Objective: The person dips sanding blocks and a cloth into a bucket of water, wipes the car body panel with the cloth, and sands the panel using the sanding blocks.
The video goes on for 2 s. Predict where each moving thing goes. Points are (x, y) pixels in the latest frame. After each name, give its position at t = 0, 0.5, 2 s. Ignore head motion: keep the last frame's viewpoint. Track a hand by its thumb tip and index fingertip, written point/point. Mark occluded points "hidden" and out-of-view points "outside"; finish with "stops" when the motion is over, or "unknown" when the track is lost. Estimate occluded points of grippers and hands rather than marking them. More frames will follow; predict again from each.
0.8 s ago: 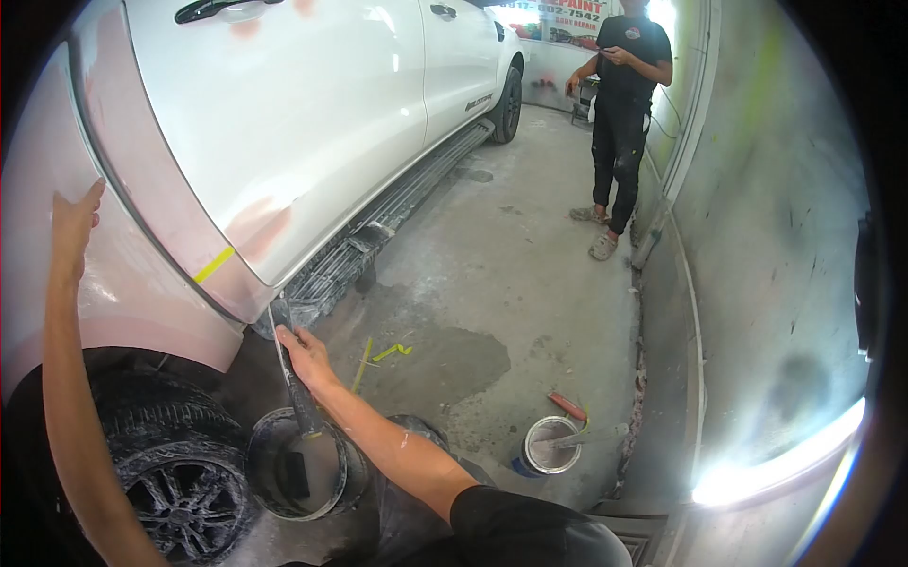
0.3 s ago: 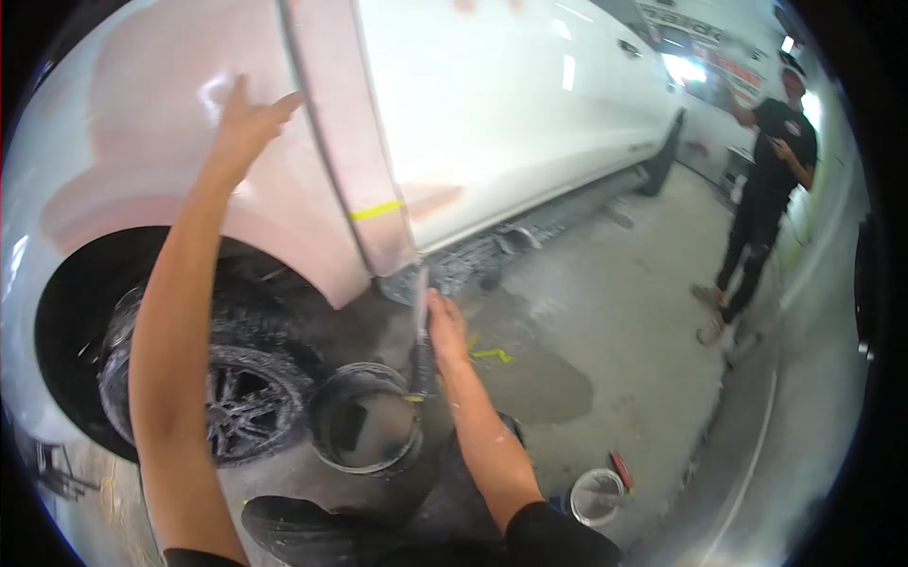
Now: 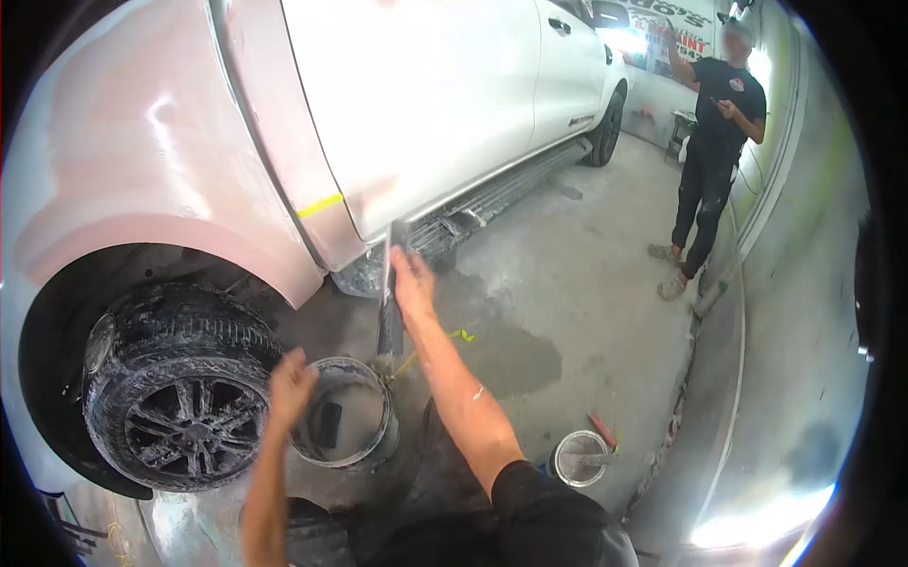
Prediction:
long dark sanding block: (392, 295) (425, 211) (311, 418)
left hand: (313, 369)/(306, 354) (347, 464)/(341, 457) (323, 459)/(307, 408)
right hand: (394, 248)/(403, 252) (432, 173)/(439, 179) (293, 386)/(292, 411)

